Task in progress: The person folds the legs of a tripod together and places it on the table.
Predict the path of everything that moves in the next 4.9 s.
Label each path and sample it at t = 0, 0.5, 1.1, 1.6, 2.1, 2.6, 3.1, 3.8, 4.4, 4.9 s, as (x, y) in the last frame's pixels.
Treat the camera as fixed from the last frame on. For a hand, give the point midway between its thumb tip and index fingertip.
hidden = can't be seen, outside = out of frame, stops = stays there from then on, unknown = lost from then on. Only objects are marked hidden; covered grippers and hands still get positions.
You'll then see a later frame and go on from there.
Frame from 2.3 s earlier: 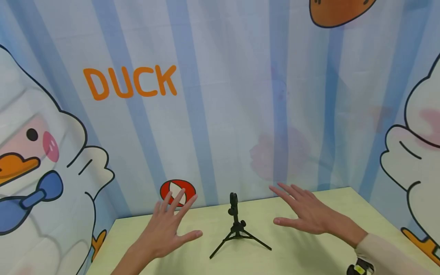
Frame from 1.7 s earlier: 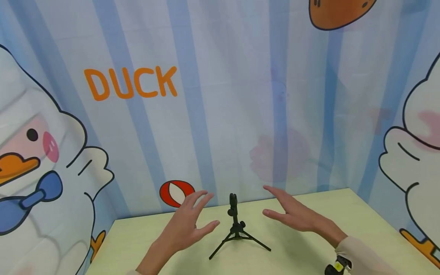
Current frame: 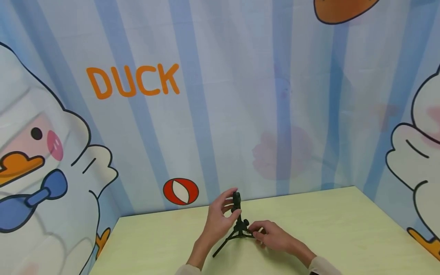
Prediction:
right hand: (247, 225) (249, 227) (252, 230) stops

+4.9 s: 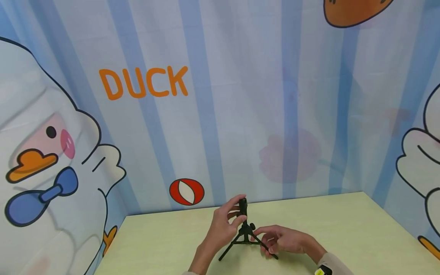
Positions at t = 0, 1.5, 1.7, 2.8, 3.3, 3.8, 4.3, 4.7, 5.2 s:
right hand: (256, 235) (253, 230) (252, 229) (248, 233) stops

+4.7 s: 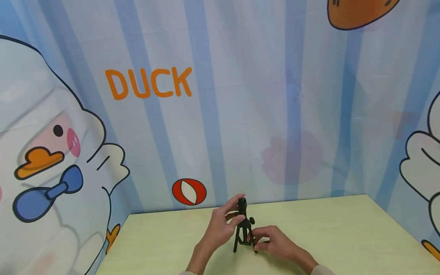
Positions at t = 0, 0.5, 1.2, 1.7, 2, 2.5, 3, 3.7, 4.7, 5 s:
right hand: (247, 236) (248, 236) (247, 235) (246, 235) (246, 235) (250, 230) (250, 225) (247, 228) (246, 236) (245, 236)

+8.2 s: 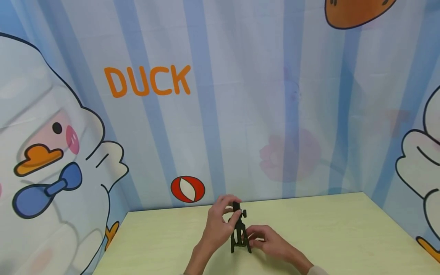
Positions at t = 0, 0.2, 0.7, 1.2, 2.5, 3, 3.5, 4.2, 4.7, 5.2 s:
left hand: (240, 201) (240, 201) (240, 202) (240, 201) (235, 200) (236, 201) (236, 202) (239, 202) (239, 203) (230, 206)

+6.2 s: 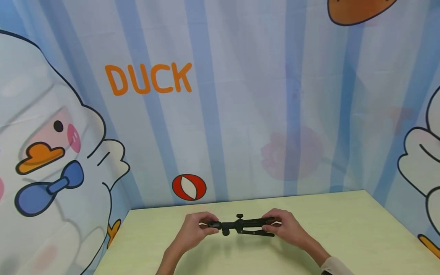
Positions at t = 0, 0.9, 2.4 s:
small black tripod: (239, 225) (238, 235) (238, 235)
left hand: (218, 219) (218, 229) (218, 230)

